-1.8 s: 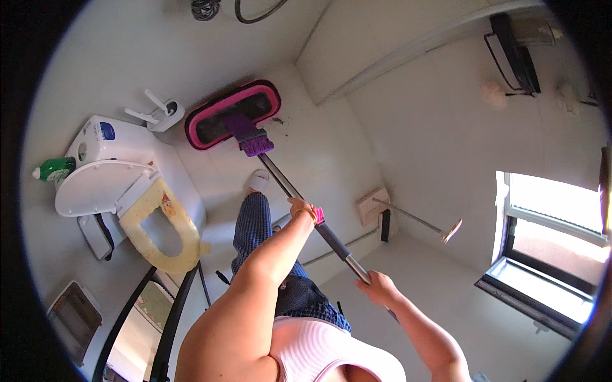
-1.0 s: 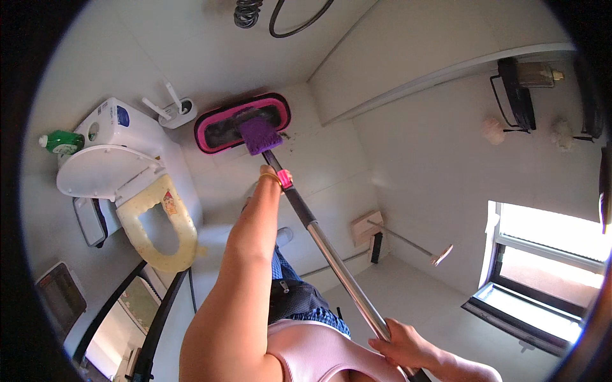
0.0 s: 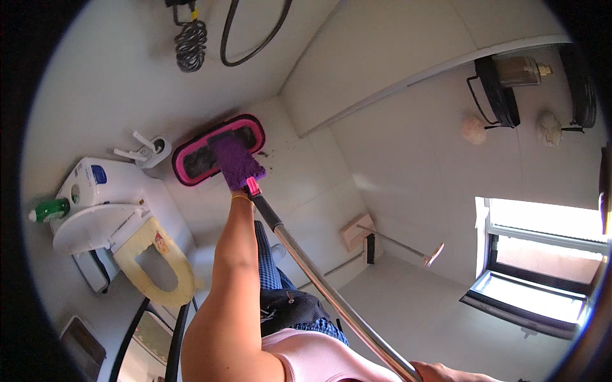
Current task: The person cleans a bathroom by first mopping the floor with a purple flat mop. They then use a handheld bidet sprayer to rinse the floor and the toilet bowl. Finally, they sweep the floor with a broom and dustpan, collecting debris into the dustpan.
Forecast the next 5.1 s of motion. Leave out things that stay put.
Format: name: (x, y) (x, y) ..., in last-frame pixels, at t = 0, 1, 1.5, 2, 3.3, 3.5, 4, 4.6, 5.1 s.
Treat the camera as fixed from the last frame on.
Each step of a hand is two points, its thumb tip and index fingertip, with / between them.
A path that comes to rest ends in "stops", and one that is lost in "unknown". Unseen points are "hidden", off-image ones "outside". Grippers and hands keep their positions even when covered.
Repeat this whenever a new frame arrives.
purple flat mop: (239, 164) (294, 160) (361, 174) (353, 165) (342, 171) stops
toilet seat with yellow cover: (156, 264) (156, 264) (156, 264) (156, 264) (156, 264) (155, 269) (160, 272) (125, 279) (98, 236)
left hand: (236, 174)/(246, 175) (331, 168)/(336, 171) (303, 196)/(306, 197) (282, 207)/(284, 208) (190, 297)/(202, 296) (190, 301)/(197, 293) (192, 306)/(197, 299) (110, 312)/(120, 306) (66, 242)/(69, 237)
right hand: outside/(406, 378) (544, 222)/(547, 220) (523, 169)/(525, 164) (483, 158)/(485, 144) (309, 233)/(311, 230) (299, 232)/(301, 229) (284, 230)/(286, 228) (276, 234)/(278, 232) (275, 232)/(278, 229)

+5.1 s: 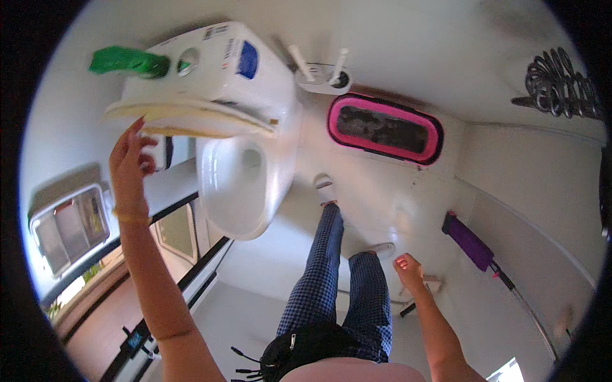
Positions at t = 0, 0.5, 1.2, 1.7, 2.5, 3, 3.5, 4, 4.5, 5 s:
pink and black mop bucket: (384, 129) (384, 129) (384, 131) (387, 168) (330, 238) (291, 259) (258, 276) (247, 279) (233, 280) (227, 285)
toilet seat with yellow cover: (191, 122) (169, 137) stops
left hand: (131, 132)/(141, 122) (322, 146)/(320, 144) (317, 114)/(323, 121) (316, 161)/(309, 168) (228, 230)/(239, 235) (207, 208)/(223, 216) (205, 206)/(224, 215) (202, 202)/(223, 209) (197, 198)/(220, 220) (193, 200)/(201, 225)
right hand: (394, 263)/(397, 263) (426, 202)/(428, 205) (448, 144)/(440, 146) (456, 164)/(459, 171) (454, 215)/(455, 212) (414, 294)/(417, 272) (337, 352)/(335, 327) (278, 340)/(287, 314) (241, 314)/(248, 297) (290, 302)/(277, 313)

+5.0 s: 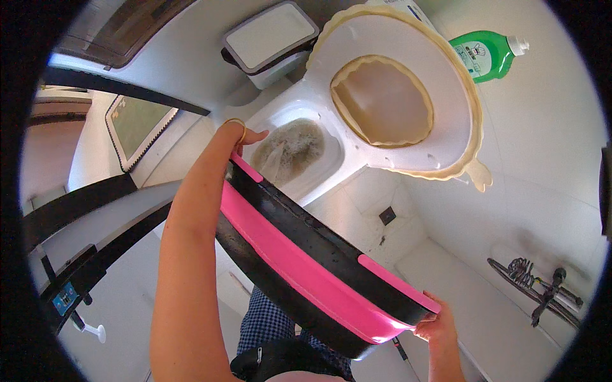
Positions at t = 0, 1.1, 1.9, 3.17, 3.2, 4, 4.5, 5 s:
pink and black mop bucket: (320, 263) (362, 262) (378, 313) (386, 324) (386, 323) (376, 315) (370, 343) (370, 343)
left hand: (270, 135)/(236, 158) (260, 156)/(251, 166) (322, 201)/(315, 200) (319, 263)/(316, 260) (319, 262)/(315, 259) (319, 262)/(316, 259) (334, 277)/(335, 271) (351, 349)/(361, 349)
right hand: (427, 291)/(425, 296) (406, 315)/(404, 309) (359, 345)/(358, 342) (379, 325)/(385, 325) (379, 324)/(384, 324) (372, 321)/(376, 321) (365, 321)/(371, 327) (256, 279)/(252, 279)

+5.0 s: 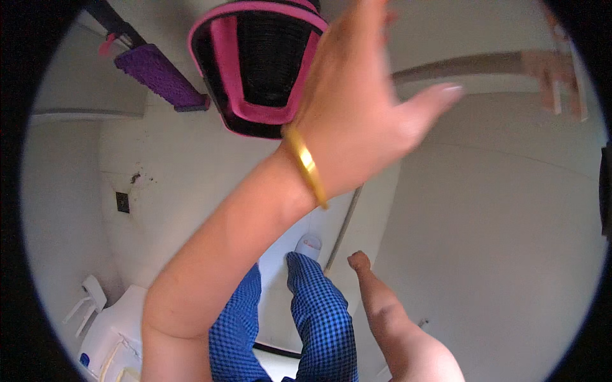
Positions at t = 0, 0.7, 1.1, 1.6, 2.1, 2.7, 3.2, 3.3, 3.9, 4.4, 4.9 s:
broom with black bristles: (345, 224) (408, 243) (467, 292) (461, 349) (481, 231) (487, 350) (500, 246) (495, 284) (418, 368) (418, 348) outside
pale pink long-handled dustpan: (449, 67) (525, 186) hidden outside (188, 377) (138, 314) (189, 353) (171, 358) (170, 325) (158, 324) (149, 333)
left hand: (424, 88)/(402, 20) (573, 112)/(550, 77) unknown
right hand: (350, 259)/(354, 256) (362, 292)/(362, 295) (426, 290)/(431, 274) (433, 335)/(433, 315) (452, 220)/(450, 222) (458, 324)/(456, 307) (466, 235)/(463, 239) (480, 267)/(474, 262) (407, 333)/(403, 320) (398, 312)/(392, 313) (354, 359)/(352, 348)

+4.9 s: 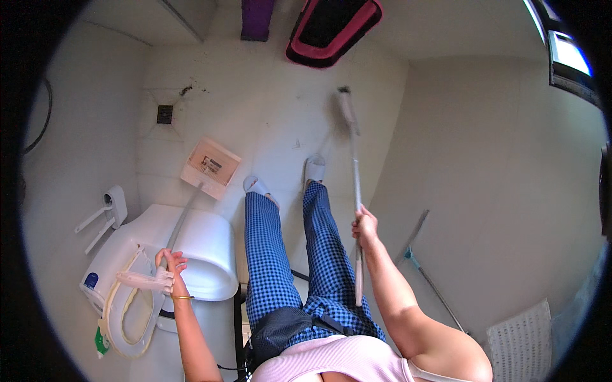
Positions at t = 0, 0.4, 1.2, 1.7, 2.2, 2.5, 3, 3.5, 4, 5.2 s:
broom with black bristles: (357, 191) (339, 203) (361, 218) (294, 215) (306, 200) (288, 171) (340, 129) (317, 147) (285, 160) (343, 116)
pale pink long-handled dustpan: (210, 168) (211, 170) (213, 171) (219, 169) (198, 164) (182, 154) (160, 146) (167, 136) (151, 141) (149, 137)
left hand: (167, 250)/(170, 248) (158, 257)/(163, 245) (153, 261)/(155, 248) (153, 254)/(154, 243) (160, 268)/(158, 258) (164, 274)/(162, 263) (170, 282)/(167, 270) (189, 301)/(181, 287) (177, 296)/(170, 285) (137, 220)/(138, 213)
right hand: (361, 211)/(360, 205) (339, 207)/(335, 210) (359, 220)/(354, 223) (295, 231)/(292, 226) (308, 201)/(304, 204) (289, 168)/(285, 175) (372, 124)/(370, 128) (315, 152)/(318, 154) (295, 157)/(297, 160) (352, 129)/(352, 138)

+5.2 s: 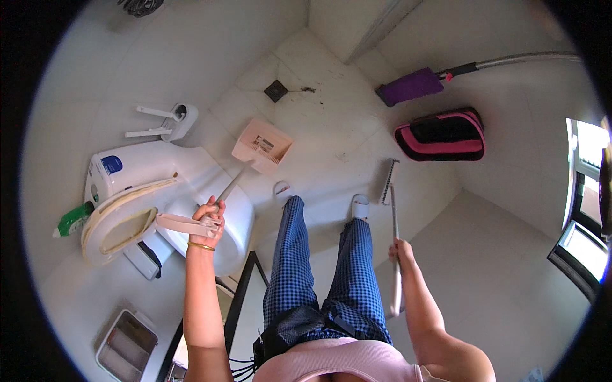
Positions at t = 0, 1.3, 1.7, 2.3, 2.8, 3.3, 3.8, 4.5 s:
broom with black bristles: (395, 224) (339, 148) (357, 131) (325, 180) (307, 194) (342, 193) (368, 201) (354, 168)
pale pink long-handled dustpan: (263, 146) (243, 130) (247, 131) (233, 142) (226, 155) (230, 161) (244, 177) (287, 221)
left hand: (210, 207)/(211, 199) (212, 196)/(211, 186) (210, 191)/(211, 180) (211, 204)/(212, 194) (207, 211)/(208, 201) (210, 224)/(210, 213) (251, 244)/(250, 232) (296, 277)/(288, 272)
right hand: (394, 237)/(390, 242) (354, 161)/(355, 161) (363, 154)/(364, 150) (343, 202)/(344, 197) (315, 207)/(317, 204) (354, 214)/(354, 211) (380, 217)/(379, 220) (360, 185)/(361, 183)

